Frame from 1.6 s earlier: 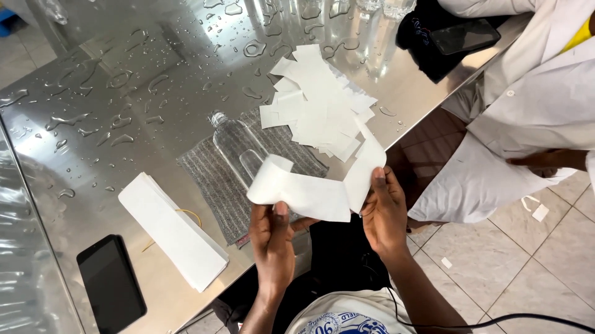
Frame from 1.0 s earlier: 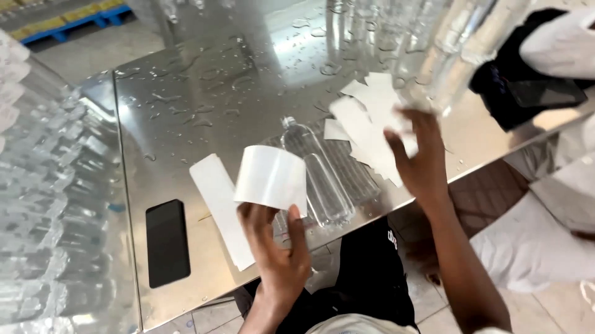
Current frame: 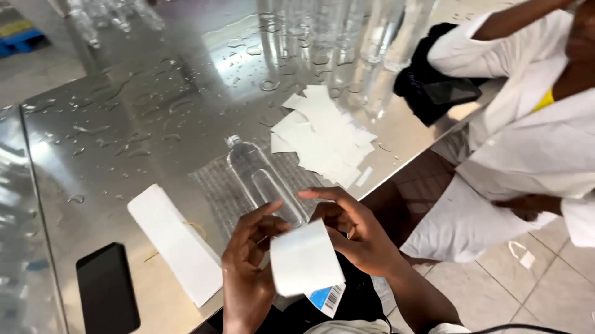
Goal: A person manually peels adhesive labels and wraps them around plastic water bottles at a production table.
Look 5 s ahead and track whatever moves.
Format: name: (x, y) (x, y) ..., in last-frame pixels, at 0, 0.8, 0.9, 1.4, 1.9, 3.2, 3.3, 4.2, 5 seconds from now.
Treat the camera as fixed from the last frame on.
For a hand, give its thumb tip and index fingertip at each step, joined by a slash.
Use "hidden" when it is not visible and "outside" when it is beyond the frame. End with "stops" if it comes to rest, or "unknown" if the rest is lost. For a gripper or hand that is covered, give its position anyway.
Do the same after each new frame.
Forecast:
clear plastic water bottle: (263, 183) (263, 183) (263, 183) (263, 183) (263, 183) (263, 183) (263, 183) (267, 169) (265, 184)
white and blue printed label: (307, 263) (310, 220) (303, 215) (275, 176) (255, 145) (256, 147) (255, 147) (263, 151) (272, 193)
left hand: (294, 257)/(278, 208) (260, 224)/(273, 223) (257, 224)/(269, 228) (238, 192)/(237, 189) (217, 147)/(219, 154) (221, 159)/(222, 164) (221, 158)/(222, 164) (231, 151)/(227, 148) (243, 196)/(230, 199)
right hand: (318, 230)/(301, 198) (331, 230)/(322, 212) (329, 216)/(326, 213) (295, 167)/(296, 163) (266, 138)/(272, 123) (270, 138)/(275, 128) (270, 138)/(275, 127) (270, 136)/(282, 126) (289, 165)/(284, 146)

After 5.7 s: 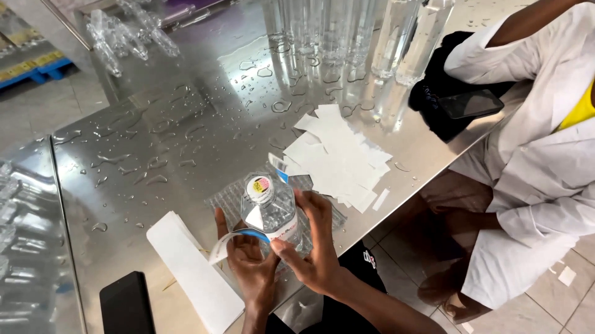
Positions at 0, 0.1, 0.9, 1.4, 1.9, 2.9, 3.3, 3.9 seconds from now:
clear plastic water bottle: (273, 215) (273, 215) (269, 215) (279, 219) (281, 244) (283, 294) (285, 292) (278, 199)
white and blue printed label: (282, 232) (280, 231) (276, 237) (284, 238) (282, 271) (287, 281) (281, 281) (277, 207)
left hand: (283, 241)/(215, 211) (286, 242)/(215, 210) (279, 242)/(217, 214) (264, 267)/(245, 248) (299, 290)/(245, 268) outside/(277, 289) (284, 321)/(291, 257) outside
right hand: (277, 243)/(297, 194) (271, 242)/(294, 187) (273, 249)/(259, 172) (279, 252)/(270, 214) (272, 268)/(274, 220) (288, 298)/(285, 258) (285, 292)/(284, 252) (272, 246)/(278, 217)

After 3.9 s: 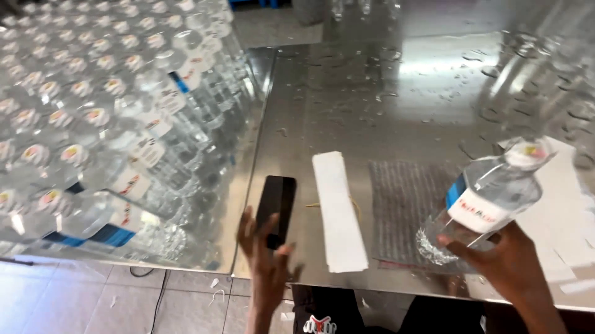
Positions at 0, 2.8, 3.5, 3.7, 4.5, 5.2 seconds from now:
clear plastic water bottle: (482, 204) (251, 31) stops
clear plastic water bottle: hidden outside (440, 217) stops
white and blue printed label: (476, 210) (249, 14) stops
white and blue printed label: hidden hidden (338, 212) (338, 212) (353, 222) (390, 311)
left hand: (295, 250)/(278, 219) (352, 255)/(354, 242) (340, 276)/(341, 252) (334, 268)/(339, 254) (340, 261)/(346, 256) (363, 311)/(363, 318)
right hand: (440, 240)/(455, 219) outside (426, 203)/(457, 182) (424, 199)/(455, 179) (423, 203)/(443, 172) (447, 305)/(428, 291)

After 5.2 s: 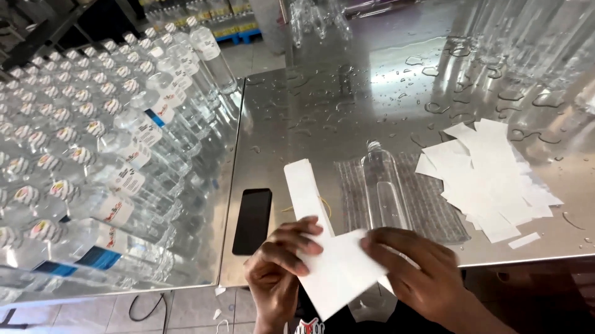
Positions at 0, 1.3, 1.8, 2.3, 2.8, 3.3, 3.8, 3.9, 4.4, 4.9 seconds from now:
white and blue printed label: (342, 271) (420, 265) (438, 279) (510, 284) (453, 259) (434, 295) (435, 294) (436, 298) (402, 264) (381, 252)
short white backing paper piece: hidden hidden (428, 233) (477, 151) hidden hidden hidden hidden hidden hidden
left hand: (303, 262)/(306, 269) (417, 260)/(427, 241) (421, 221)/(425, 232) (495, 185)/(474, 164) (442, 257)/(449, 248) (445, 278)/(450, 271) (431, 287)/(438, 288) (427, 294)/(433, 288) (343, 294)/(394, 266) (376, 255)/(384, 257)
right hand: (386, 256)/(365, 243) (420, 269)/(421, 270) (453, 282)/(438, 263) (519, 279)/(535, 251) (485, 273)/(493, 257) (466, 298)/(462, 283) (461, 302)/(446, 290) (460, 297)/(442, 287) (477, 280)/(476, 275) (484, 261)/(477, 249)

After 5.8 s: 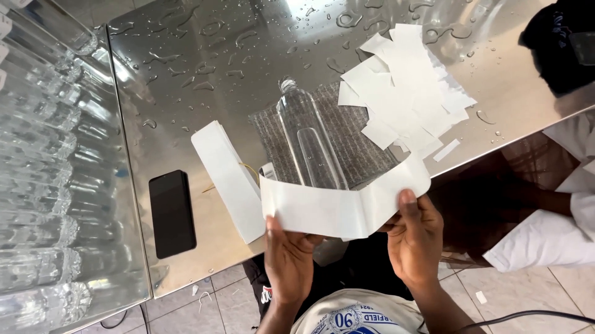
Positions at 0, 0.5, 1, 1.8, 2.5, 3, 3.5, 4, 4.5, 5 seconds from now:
white and blue printed label: (311, 209) (325, 214) (316, 217) (376, 238) (361, 254) (334, 288) (330, 188) (304, 113) (299, 102) (299, 100)
long white backing paper strip: (395, 190) (413, 198) (400, 187) (424, 73) stops
left hand: (271, 225)/(286, 205) (368, 255)/(340, 192) (311, 226)/(307, 191) (354, 261)/(373, 246) (309, 300)/(295, 267) (343, 301)/(342, 283) (300, 206)/(296, 199) (273, 112)/(260, 115) (271, 102)/(256, 105) (270, 102)/(259, 106)
right hand: (408, 197)/(400, 213) (400, 220)/(395, 216) (421, 178)/(411, 180) (411, 191)/(364, 210) (389, 258)/(374, 242) (383, 228)/(344, 219) (375, 193)/(361, 177) (327, 96)/(333, 91) (327, 90)/(333, 83) (325, 87)/(333, 78)

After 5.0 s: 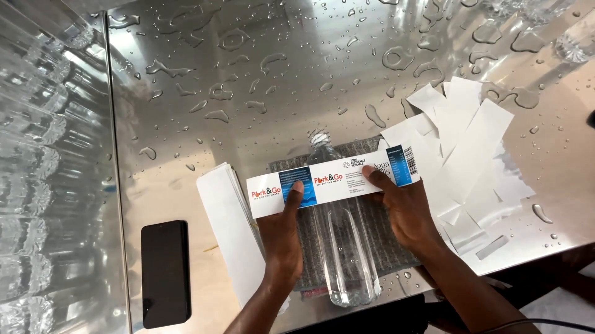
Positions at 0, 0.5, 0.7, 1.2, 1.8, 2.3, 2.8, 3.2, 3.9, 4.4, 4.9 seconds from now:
clear plastic water bottle: (340, 223) (340, 223) (340, 223) (342, 222) (376, 251) (375, 269) (374, 260) (380, 266) (377, 247) (387, 323) outside
white and blue printed label: (333, 180) (333, 179) (333, 178) (333, 182) (377, 265) (377, 291) (373, 291) (371, 294) (365, 274) outside outside
left hand: (299, 186)/(283, 176) (299, 186)/(286, 178) (299, 185)/(286, 177) (317, 191)/(302, 180) (341, 265)/(326, 240) (355, 311)/(308, 245) (386, 310)/(351, 250) (375, 299)/(350, 252) outside/(282, 268) outside outside
right hand: (368, 171)/(376, 155) (367, 170)/(375, 156) (365, 171)/(373, 158) (356, 180)/(361, 177) (408, 232)/(420, 220) (414, 280)/(446, 256) (369, 323)/(430, 273) outside/(408, 228) (374, 303)/(365, 224) (348, 303)/(357, 255) outside/(362, 325)

